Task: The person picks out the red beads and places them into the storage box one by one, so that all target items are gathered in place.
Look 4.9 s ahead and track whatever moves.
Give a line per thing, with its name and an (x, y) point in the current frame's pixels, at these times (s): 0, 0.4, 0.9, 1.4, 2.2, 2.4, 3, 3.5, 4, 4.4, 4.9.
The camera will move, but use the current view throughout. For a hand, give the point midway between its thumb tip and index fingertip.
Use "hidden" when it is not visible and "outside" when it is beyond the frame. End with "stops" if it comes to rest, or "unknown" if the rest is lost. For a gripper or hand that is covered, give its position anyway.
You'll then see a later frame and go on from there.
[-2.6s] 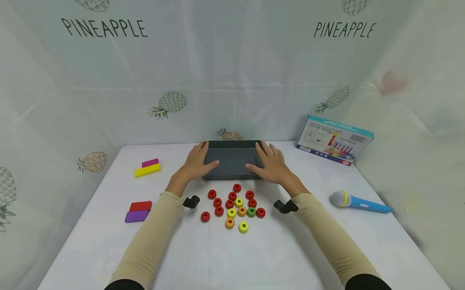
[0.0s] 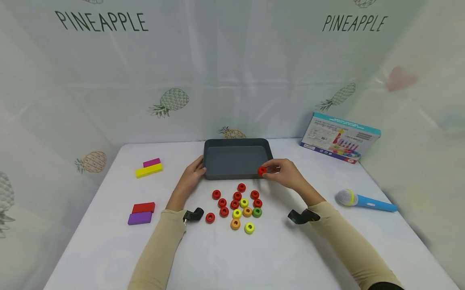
red bead: (262, 172) (257, 163) (255, 166) stops
red bead: (257, 203) (257, 203) (257, 203) (257, 203) (257, 203) (257, 203) (257, 203) (258, 202) (258, 202) (259, 189) (257, 169)
right hand: (265, 173) (260, 165) (258, 167) (258, 169) (261, 171) (261, 179) (259, 204) (259, 206) (260, 206) (261, 192) (261, 170)

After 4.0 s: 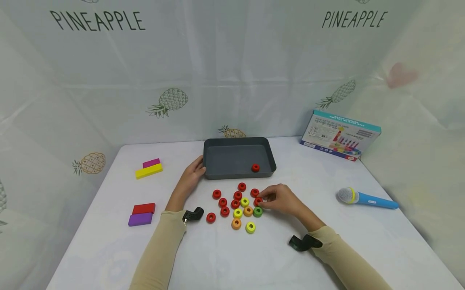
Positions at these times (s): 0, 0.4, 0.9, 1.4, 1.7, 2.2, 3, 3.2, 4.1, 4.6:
red bead: (259, 201) (260, 189) (257, 168) (254, 155) (252, 156) (252, 158) stops
right hand: (261, 205) (261, 191) (261, 170) (256, 156) (254, 156) (253, 158) (255, 158) (255, 157) (255, 164) (256, 184)

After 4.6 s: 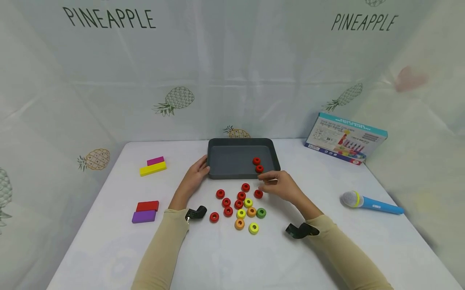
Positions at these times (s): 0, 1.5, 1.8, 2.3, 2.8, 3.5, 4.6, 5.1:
red bead: (259, 193) (257, 184) (256, 176) (255, 164) (250, 164) (248, 166) stops
right hand: (260, 185) (259, 186) (258, 178) (256, 165) (251, 164) stops

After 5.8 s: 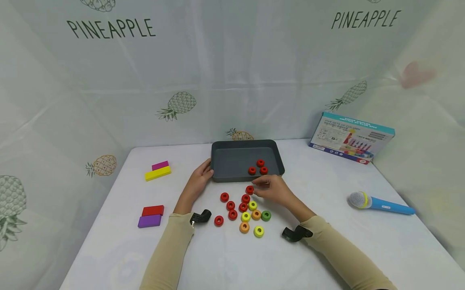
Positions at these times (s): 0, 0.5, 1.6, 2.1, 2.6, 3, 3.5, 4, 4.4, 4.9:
red bead: (250, 190) (250, 190) (250, 184) (251, 168) (252, 157) (251, 156) stops
right hand: (254, 190) (252, 192) (253, 187) (253, 170) (253, 157) stops

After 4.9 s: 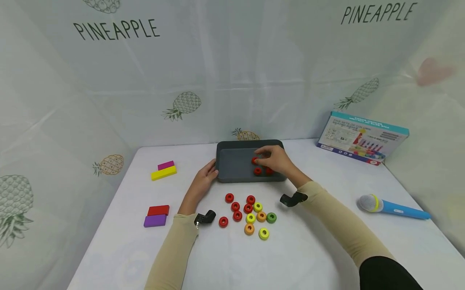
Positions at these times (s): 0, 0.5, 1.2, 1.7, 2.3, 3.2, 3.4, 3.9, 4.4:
red bead: (251, 200) (251, 200) (251, 200) (251, 199) (251, 199) (253, 181) (254, 176) (254, 163) (253, 153)
right hand: (257, 158) (255, 172) (250, 199) (250, 202) (250, 202) (254, 184) (256, 177) (255, 164) (254, 152)

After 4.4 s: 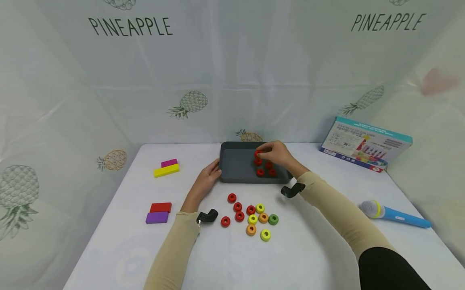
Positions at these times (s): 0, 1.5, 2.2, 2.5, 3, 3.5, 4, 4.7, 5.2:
right hand: (259, 153) (259, 155) (262, 149) (260, 156) (253, 190) (249, 207) (250, 211) stops

